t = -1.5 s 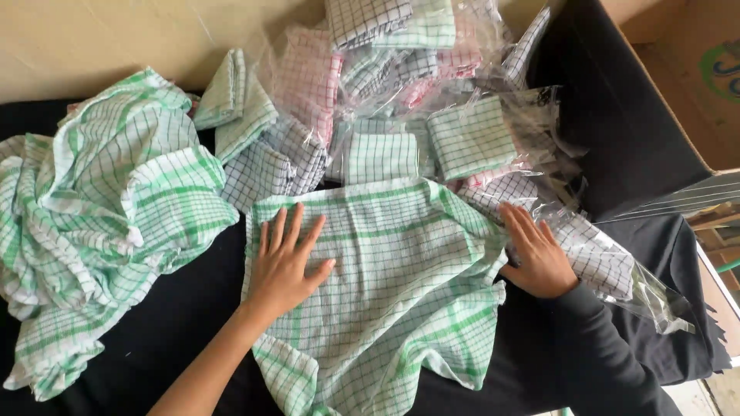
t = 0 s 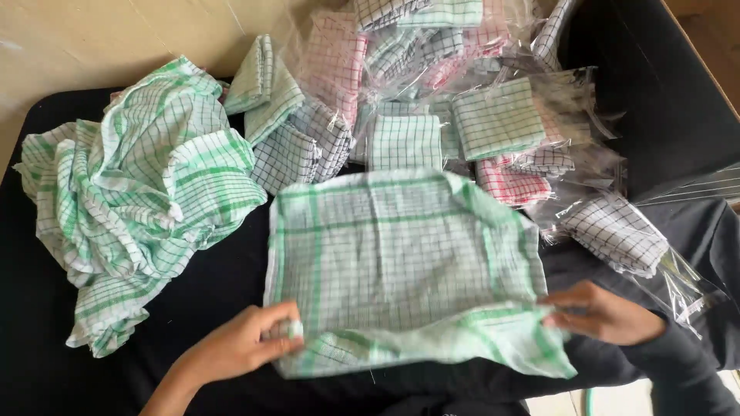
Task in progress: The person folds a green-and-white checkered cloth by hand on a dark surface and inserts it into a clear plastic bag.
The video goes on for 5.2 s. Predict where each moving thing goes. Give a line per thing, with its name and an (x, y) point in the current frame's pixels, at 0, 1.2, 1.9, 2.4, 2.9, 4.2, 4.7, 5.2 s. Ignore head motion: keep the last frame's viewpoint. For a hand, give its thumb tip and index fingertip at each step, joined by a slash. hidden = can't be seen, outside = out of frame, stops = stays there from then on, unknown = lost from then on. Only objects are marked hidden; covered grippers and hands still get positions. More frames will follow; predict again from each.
green-and-white checkered cloth: (405, 275) (404, 302) (399, 295) (400, 271) (393, 257) (397, 298) stops
left hand: (305, 343)/(288, 343) (407, 370)/(411, 339) (318, 359)/(314, 346) (288, 275)/(312, 267) (285, 257)/(272, 205) (310, 286)/(304, 260) (389, 316)/(400, 284) (311, 281)/(315, 285)
right hand: (548, 324)/(527, 315) (444, 357)/(443, 350) (512, 306)/(509, 303) (542, 225)/(529, 223) (525, 211)/(527, 193) (552, 274)/(532, 265) (532, 246)/(528, 205) (530, 257)/(529, 255)

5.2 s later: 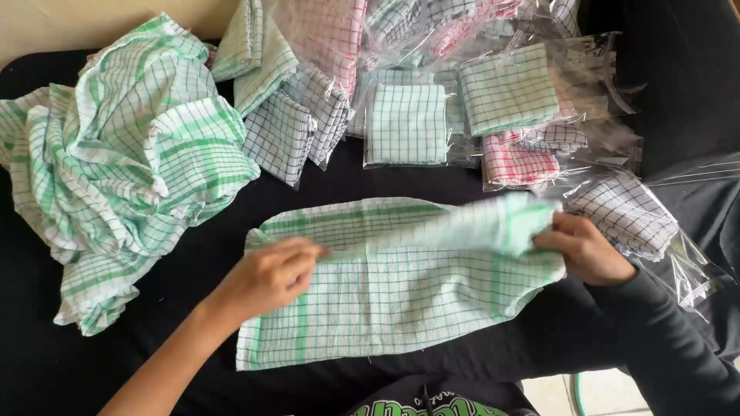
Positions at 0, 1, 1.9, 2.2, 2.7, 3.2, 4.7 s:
green-and-white checkered cloth: (395, 281) (389, 281) (385, 268) (385, 269) (386, 265) (389, 264) (402, 242)
left hand: (307, 264)/(312, 269) (281, 267)/(266, 259) (266, 216)/(256, 203) (284, 244)/(283, 228) (302, 215)/(318, 197) (481, 218)/(480, 187) (281, 184)/(275, 194)
right hand: (535, 241)/(534, 239) (529, 232)/(538, 226) (512, 175)/(523, 158) (506, 233)/(501, 218) (540, 198)/(548, 197) (538, 301)/(554, 299) (523, 172)/(530, 164)

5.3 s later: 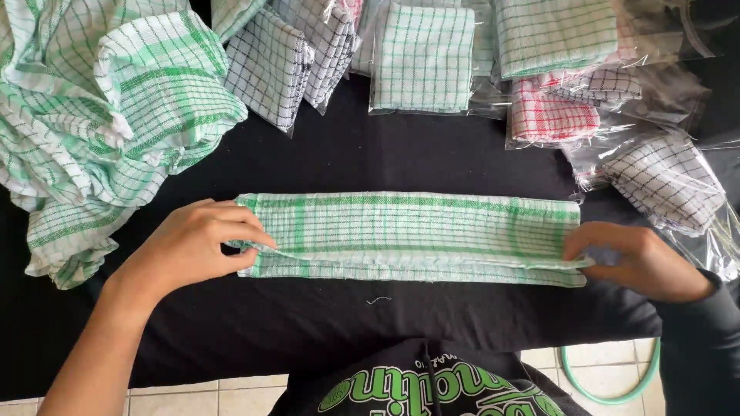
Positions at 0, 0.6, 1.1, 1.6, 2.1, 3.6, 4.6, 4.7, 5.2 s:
green-and-white checkered cloth: (410, 237) (410, 237) (369, 236) (434, 235) (451, 238) (443, 233) (441, 234) (440, 235) (446, 242)
clear plastic bag: hidden hidden hidden hidden hidden hidden (608, 138) (608, 130) (661, 102)
left hand: (255, 250)/(272, 250) (364, 240)/(347, 188) (221, 219)/(199, 219) (485, 265)/(471, 223) (431, 252)/(433, 193) (461, 242)/(482, 225) (461, 244)/(474, 225) (462, 243)/(475, 224) (471, 247)/(466, 172)
right hand: (580, 276)/(569, 260) (473, 246)/(479, 194) (482, 257)/(488, 204) (494, 240)/(484, 203) (512, 233)/(524, 202) (584, 188)/(584, 171) (640, 117)/(640, 109) (668, 91)/(663, 88) outside

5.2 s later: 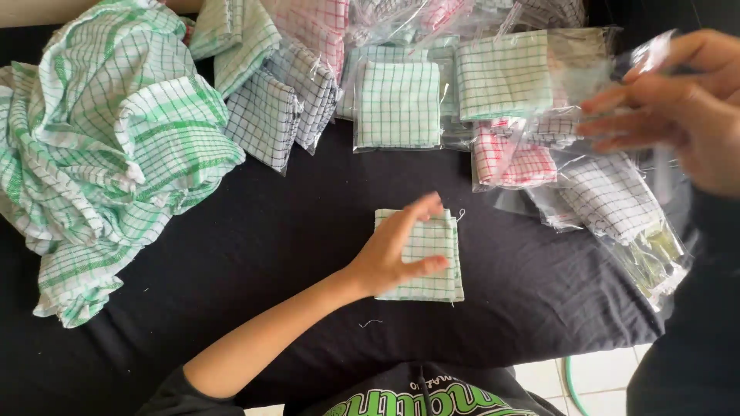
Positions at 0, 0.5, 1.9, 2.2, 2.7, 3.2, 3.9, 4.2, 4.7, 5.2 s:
green-and-white checkered cloth: (419, 255) (419, 255) (467, 226) (449, 232) (428, 259) (421, 283) (408, 269) (429, 208) (404, 196) (398, 188)
clear plastic bag: (584, 133) (504, 266) (327, 270) (335, 270) (319, 278) (316, 300) (327, 265) (352, 171) (316, 143) (332, 135)
left hand: (444, 263)/(438, 198) (447, 239)/(432, 232) (362, 235)/(367, 220) (364, 234)/(372, 220) (368, 230)/(377, 217) (375, 241)/(380, 236) (404, 256)/(413, 195) (339, 192)/(252, 158) (371, 191)/(368, 170) (400, 204)/(395, 198)
right hand: (636, 82)/(645, 82) (523, 199)/(513, 198) (500, 213)/(507, 192) (474, 224)/(485, 202) (453, 238)/(457, 221) (439, 263)/(432, 244) (412, 246)/(412, 233) (453, 193)/(453, 181) (435, 202)/(432, 193) (425, 196)/(425, 185)

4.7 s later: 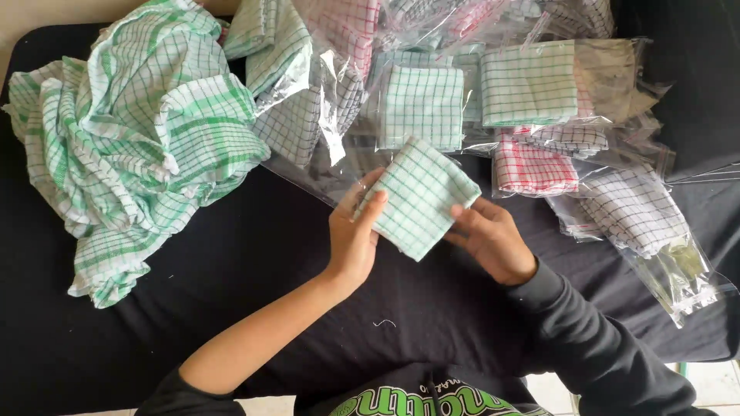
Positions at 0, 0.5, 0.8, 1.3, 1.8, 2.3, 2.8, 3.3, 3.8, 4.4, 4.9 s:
green-and-white checkered cloth: (419, 199) (413, 191) (405, 182) (403, 199) (423, 185) (408, 188) (414, 218) (405, 234) (376, 183) (412, 275) (403, 269)
clear plastic bag: (335, 144) (351, 137) (370, 148) (374, 159) (398, 176) (416, 198) (429, 218) (425, 232) (387, 163) (409, 242) (394, 244)
left hand: (388, 192)/(384, 172) (415, 206)/(410, 200) (421, 218)/(412, 212) (386, 196)/(396, 176) (429, 231)/(444, 204) (446, 254)/(448, 221) (381, 175)/(388, 147) (412, 219)/(412, 180) (346, 171)/(337, 161) (388, 221)/(387, 204) (398, 260)/(382, 206)
right hand: (450, 206)/(446, 197) (440, 200)/(440, 190) (434, 199)/(433, 182) (426, 223)/(424, 208) (449, 189)/(434, 183) (432, 195)/(417, 212) (443, 211)/(428, 196) (423, 231)/(403, 197) (458, 206)/(441, 183) (436, 211)/(430, 229) (410, 251)/(410, 206)

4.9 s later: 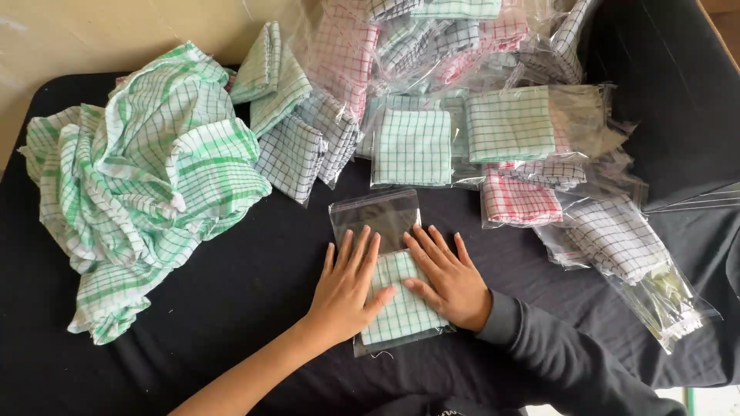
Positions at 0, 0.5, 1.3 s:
green-and-white checkered cloth: (399, 297) (404, 301) (567, 102)
clear plastic bag: (390, 273) (397, 276) (595, 108)
right hand: (406, 279)/(405, 235) (418, 274)/(424, 268) (577, 162)/(594, 159)

